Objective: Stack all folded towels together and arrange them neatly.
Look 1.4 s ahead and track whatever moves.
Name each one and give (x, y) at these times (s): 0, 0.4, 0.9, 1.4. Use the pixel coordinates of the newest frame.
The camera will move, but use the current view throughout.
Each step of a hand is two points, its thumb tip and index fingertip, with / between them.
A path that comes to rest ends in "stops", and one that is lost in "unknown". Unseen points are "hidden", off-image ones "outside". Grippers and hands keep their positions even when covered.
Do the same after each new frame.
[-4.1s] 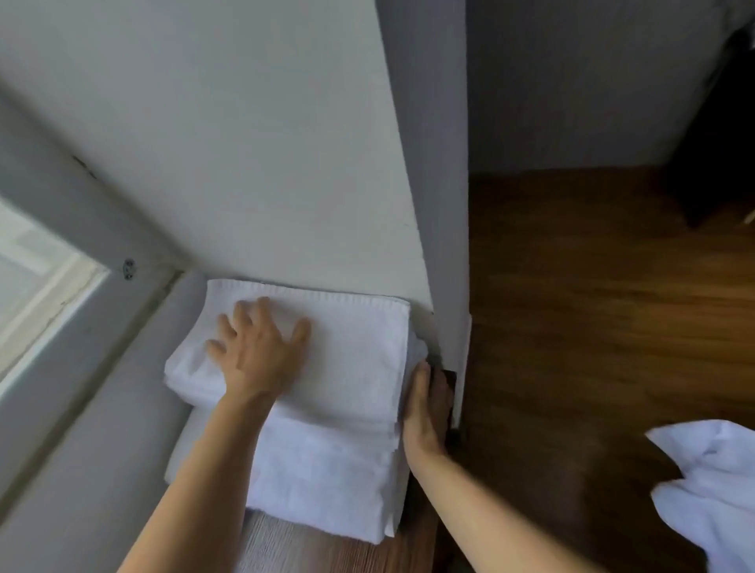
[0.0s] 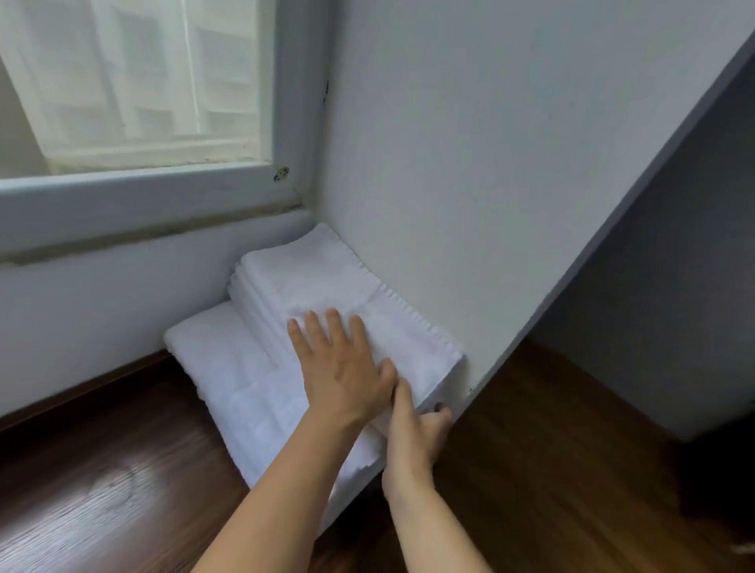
left hand: (383, 355)/(350, 323) (369, 330)/(350, 307) (352, 296)/(322, 241) (329, 281)/(312, 267)
right hand: (400, 380)/(427, 391) (348, 313)/(343, 298) (336, 306)/(340, 283) (325, 333)/(339, 309)

